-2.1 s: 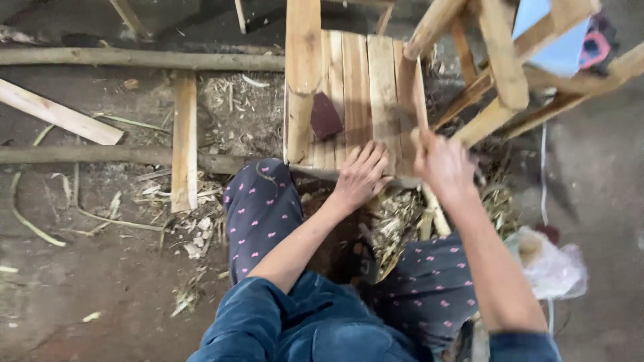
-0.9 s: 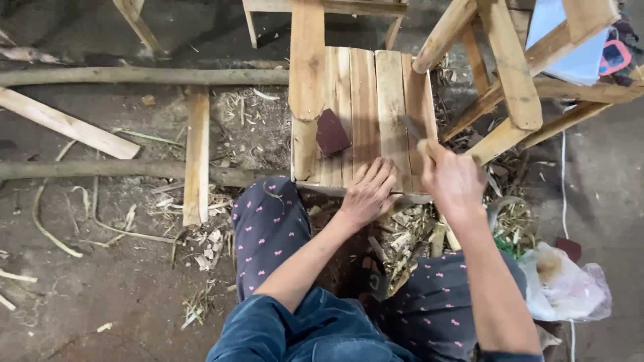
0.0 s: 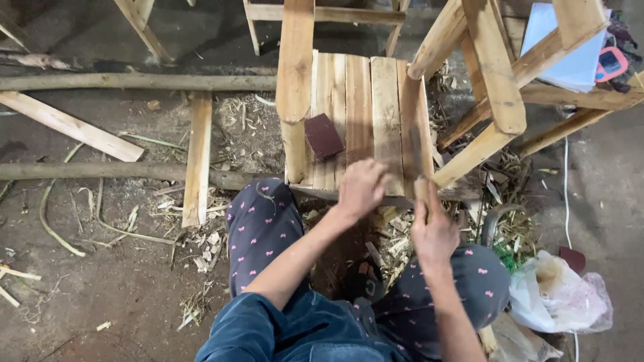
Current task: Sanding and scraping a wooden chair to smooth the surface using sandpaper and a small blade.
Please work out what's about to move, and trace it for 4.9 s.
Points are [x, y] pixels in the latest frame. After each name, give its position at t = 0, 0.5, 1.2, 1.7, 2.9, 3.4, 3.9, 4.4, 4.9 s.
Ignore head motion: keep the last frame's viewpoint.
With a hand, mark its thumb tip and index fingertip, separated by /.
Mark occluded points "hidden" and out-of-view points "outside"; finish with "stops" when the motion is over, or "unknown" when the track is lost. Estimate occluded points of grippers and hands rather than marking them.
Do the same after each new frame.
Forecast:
small chisel blade with wooden handle: [420, 178] [407, 182] [405, 179] [407, 177] [403, 175] [403, 174] [407, 174] [402, 146] [395, 123]
left hand: [391, 173]/[384, 161] [394, 119]/[390, 119] [453, 55]/[465, 34] [384, 125]/[385, 126] [391, 92]/[390, 98] [424, 12]/[436, 20] [365, 186]/[362, 180] [375, 194]/[383, 175] [383, 193]/[385, 177]
right hand: [422, 197]/[427, 178] [410, 207]/[415, 186] [407, 205]/[409, 184] [410, 205]/[413, 181] [408, 203]/[412, 179] [409, 201]/[414, 180] [418, 195]/[420, 181] [402, 162]/[409, 143] [402, 149]/[404, 147]

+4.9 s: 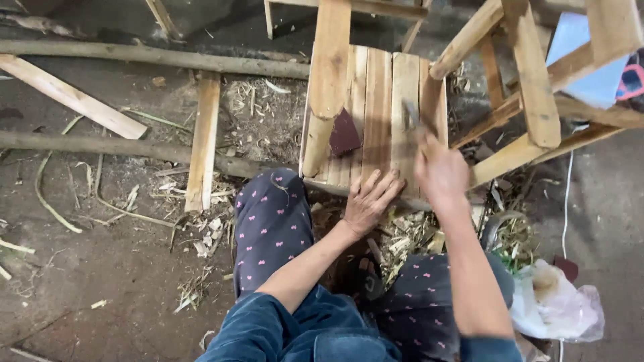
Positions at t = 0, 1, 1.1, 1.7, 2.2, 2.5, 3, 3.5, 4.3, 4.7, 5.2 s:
folded maroon sandpaper: [343, 134] [347, 130] [345, 127] [416, 160] [382, 165] [389, 166] [391, 148] [387, 135] [409, 158] [408, 159] [412, 169]
left hand: [397, 200]/[402, 184] [368, 147]/[359, 112] [362, 143]/[354, 111] [406, 160]/[404, 150] [377, 179]/[375, 160] [371, 191]/[375, 170] [367, 195]/[374, 171] [373, 193]/[374, 172] [363, 152]/[366, 148] [363, 154]/[366, 150] [386, 186]/[382, 166]
right hand: [422, 158]/[424, 155] [476, 319]/[472, 324] [470, 322]/[470, 327] [442, 209]/[469, 175] [382, 179]/[384, 154] [384, 179]/[381, 155] [389, 160]/[383, 138] [390, 150]/[385, 129] [406, 174]/[418, 151] [404, 180]/[414, 154] [412, 198]/[410, 161]

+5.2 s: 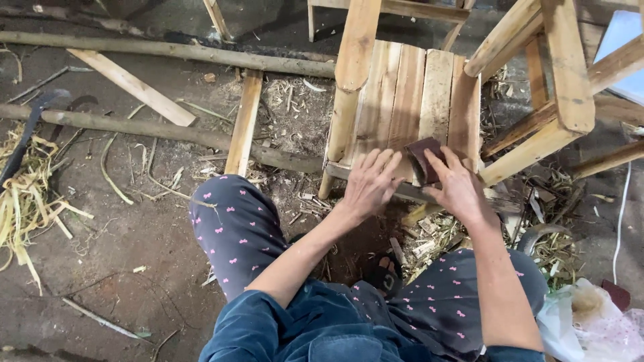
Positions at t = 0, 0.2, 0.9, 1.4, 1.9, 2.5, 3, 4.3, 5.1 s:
folded maroon sandpaper: [427, 158] [426, 158] [407, 117] [400, 128] [426, 100] [425, 114] [420, 146] [411, 120] [405, 130]
left hand: [401, 175]/[397, 155] [395, 177]/[394, 153] [397, 177]/[393, 158] [398, 174]/[394, 154] [397, 177]/[393, 158] [398, 180]/[395, 160] [396, 166]/[389, 142] [396, 178]/[394, 158] [396, 170]/[392, 153]
right hand: [427, 190]/[427, 152] [431, 183]/[427, 152] [406, 128]/[402, 106] [404, 146]/[399, 125] [432, 81]/[429, 88] [408, 133]/[435, 93] [414, 162]/[424, 135] [412, 133]/[406, 113] [411, 151]/[401, 127]

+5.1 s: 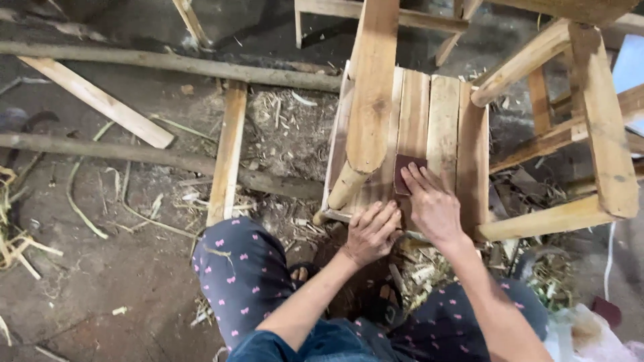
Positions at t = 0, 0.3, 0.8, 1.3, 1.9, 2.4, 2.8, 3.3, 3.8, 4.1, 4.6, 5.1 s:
folded maroon sandpaper: [410, 173] [414, 101] [412, 90] [411, 94] [419, 83] [416, 102] [402, 148] [389, 133] [419, 161] [413, 193] [405, 232] [406, 236]
left hand: [404, 229]/[399, 210] [407, 232]/[404, 213] [408, 232]/[404, 212] [408, 231]/[405, 211] [406, 230]/[404, 211] [406, 229]/[404, 210] [405, 230]/[403, 213] [404, 228]/[401, 211] [403, 231]/[400, 210] [401, 230]/[395, 213] [393, 228]/[391, 220] [392, 227]/[390, 221]
right hand: [415, 195]/[405, 170] [410, 125]/[406, 104] [406, 108]/[407, 88] [407, 111]/[406, 91] [416, 103]/[416, 84] [415, 126]/[412, 102] [395, 164]/[389, 142] [378, 159]/[380, 140] [413, 182]/[413, 155] [412, 209]/[406, 184] [412, 243]/[402, 214] [411, 259]/[401, 230]

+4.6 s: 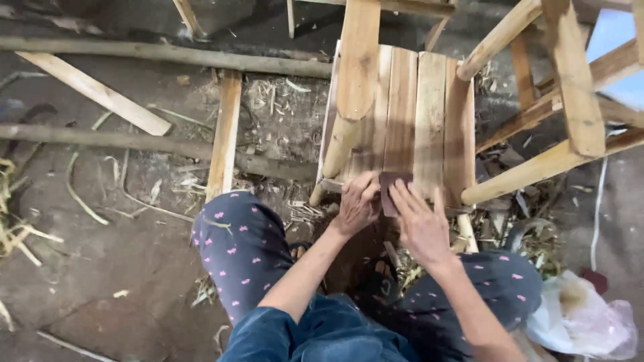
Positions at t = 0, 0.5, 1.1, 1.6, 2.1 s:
folded maroon sandpaper: [395, 192] [397, 194] [428, 162] [424, 187] [422, 197]
right hand: [402, 203]/[392, 175] [402, 215]/[392, 188] [422, 183]/[423, 160] [421, 198]/[420, 174] [421, 212]/[418, 184]

